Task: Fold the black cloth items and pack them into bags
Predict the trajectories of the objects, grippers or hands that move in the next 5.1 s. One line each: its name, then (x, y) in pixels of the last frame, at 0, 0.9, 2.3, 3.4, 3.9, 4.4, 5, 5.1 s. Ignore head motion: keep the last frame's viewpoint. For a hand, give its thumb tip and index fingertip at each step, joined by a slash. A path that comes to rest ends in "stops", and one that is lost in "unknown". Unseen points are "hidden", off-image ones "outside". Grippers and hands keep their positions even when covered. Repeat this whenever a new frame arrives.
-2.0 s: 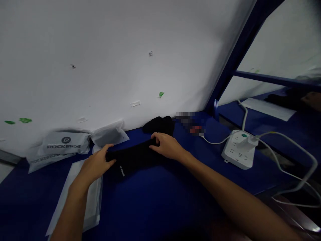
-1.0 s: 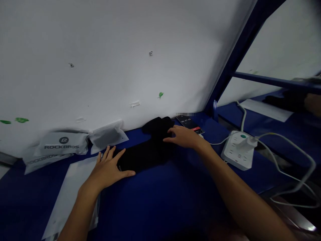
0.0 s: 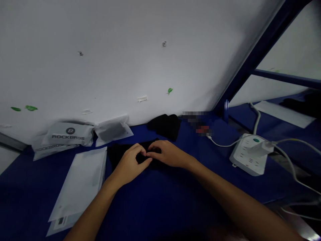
black cloth sleeve with white logo: (129, 151) (132, 152) (135, 165) (143, 150) (153, 149) (153, 151) (155, 150) (155, 150)
frosted plastic zip bag: (80, 182) (80, 182) (80, 182) (80, 182) (80, 182) (86, 185) (119, 152) (120, 152)
left hand: (151, 157)/(146, 157) (151, 162)/(150, 156) (133, 160)/(137, 149) (142, 159)/(135, 148) (132, 159)/(126, 158) (103, 163)/(102, 160) (128, 147)/(132, 142) (130, 145)/(134, 140)
right hand: (148, 154)/(148, 152) (152, 151)/(155, 146) (148, 164)/(136, 157) (145, 158)/(146, 138) (151, 135)/(148, 135) (152, 135)/(149, 132) unknown

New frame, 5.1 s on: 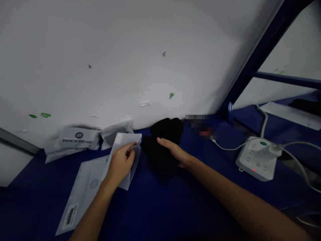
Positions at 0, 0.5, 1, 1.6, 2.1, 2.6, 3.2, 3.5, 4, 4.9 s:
black cloth sleeve with white logo: (158, 153) (155, 171) (159, 167) (164, 159) (154, 149) (147, 152) hidden hidden hidden hidden
frosted plastic zip bag: (124, 155) (131, 145) (141, 141) (147, 143) (142, 139) (141, 153) (139, 158) (145, 160) (139, 192) (118, 166)
left hand: (134, 149)/(137, 143) (140, 153)/(149, 148) (145, 158)/(151, 149) (155, 167)/(154, 169) (146, 160)/(145, 164) (156, 166)/(154, 171) (157, 168)/(157, 174) (164, 176)/(162, 182) (139, 153)/(139, 153) (100, 137)/(101, 144)
right hand: (155, 139)/(150, 144) (146, 156)/(144, 148) (149, 151)/(145, 148) (159, 136)/(159, 136) (155, 152)/(156, 131) (147, 159)/(153, 140) (149, 152)/(146, 144) (156, 139)/(157, 147) (145, 159)/(144, 166) (145, 174)/(151, 178)

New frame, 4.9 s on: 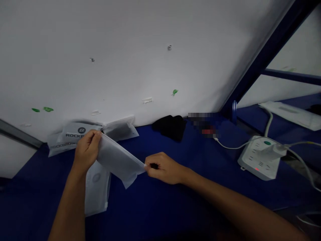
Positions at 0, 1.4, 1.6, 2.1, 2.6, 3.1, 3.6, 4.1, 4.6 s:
black cloth sleeve: (170, 127) (170, 127) (170, 127) (170, 127) (169, 124) (159, 148) (145, 143) (172, 145) (161, 147)
frosted plastic zip bag: (120, 161) hidden (116, 132) (126, 141) (111, 145) stops
right hand: (147, 170)/(152, 174) (158, 138)/(160, 140) (158, 139)/(159, 141) (166, 133)/(165, 133) (175, 131)/(173, 129) (163, 136)/(164, 134) (146, 161)/(146, 140) (180, 123)/(177, 125) (172, 158)/(162, 140)

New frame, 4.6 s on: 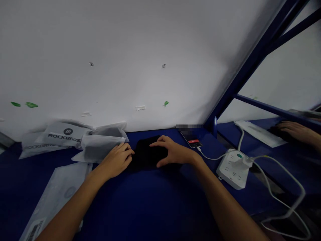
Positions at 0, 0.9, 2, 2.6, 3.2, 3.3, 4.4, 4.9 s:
black cloth sleeve: (149, 154) (149, 151) (143, 153) (146, 152) (147, 153) (144, 156) (137, 161) (140, 168)
left hand: (132, 155)/(135, 155) (129, 158)/(129, 159) (126, 149)/(126, 148) (130, 165)/(137, 150) (133, 163)/(136, 161) (135, 164)/(134, 164) (136, 161)/(140, 156) (137, 169)/(141, 163)
right hand: (159, 166)/(151, 148) (161, 163)/(159, 147) (166, 136)/(169, 139) (166, 135)/(168, 135) (161, 140)/(158, 134) (152, 150)/(151, 146) (144, 157)/(143, 151) (147, 151)/(153, 148)

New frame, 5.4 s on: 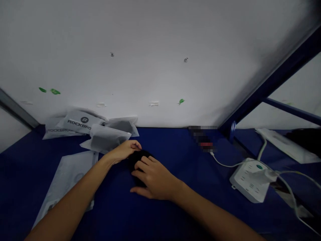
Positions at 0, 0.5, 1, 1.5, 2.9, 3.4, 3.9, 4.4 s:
black cloth sleeve: (138, 163) (147, 165) (146, 161) (146, 161) (162, 162) (161, 158) (161, 150) (153, 145)
frosted plastic zip bag with barcode: (69, 182) (69, 182) (69, 182) (75, 186) (157, 138) (156, 137) (151, 132) (152, 144)
left hand: (140, 150)/(141, 150) (143, 159)/(147, 147) (136, 147)/(135, 141) (94, 191)/(95, 182) (145, 150)/(152, 139) (146, 148)/(153, 139) (152, 153)/(159, 147) (161, 161)/(168, 155)
right hand: (131, 193)/(132, 176) (147, 154)/(149, 149) (145, 159)/(146, 151) (145, 161)/(146, 152) (163, 160)/(155, 152) (159, 149)/(155, 148) (160, 142)/(157, 141) (157, 144)/(159, 136)

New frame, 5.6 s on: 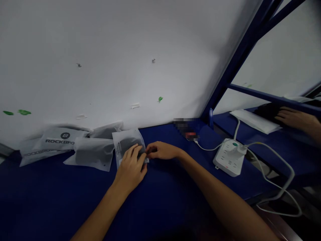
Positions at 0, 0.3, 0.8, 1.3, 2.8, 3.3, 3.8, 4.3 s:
frosted plastic zip bag with barcode: (129, 146) (130, 144) (128, 146) (129, 147) (129, 149) (130, 149) (143, 157) (140, 156)
left hand: (144, 162)/(148, 154) (142, 160)/(147, 152) (143, 158)/(145, 155) (144, 160)/(148, 159) (144, 162)/(148, 162) (147, 161)/(150, 161) (158, 174)/(161, 177) (162, 176)/(155, 153)
right hand: (149, 157)/(146, 157) (144, 151)/(146, 152) (143, 156)/(144, 151) (146, 159)/(140, 158) (146, 155)/(147, 146) (144, 153)/(148, 145) (149, 140)/(155, 135) (148, 142)/(151, 139)

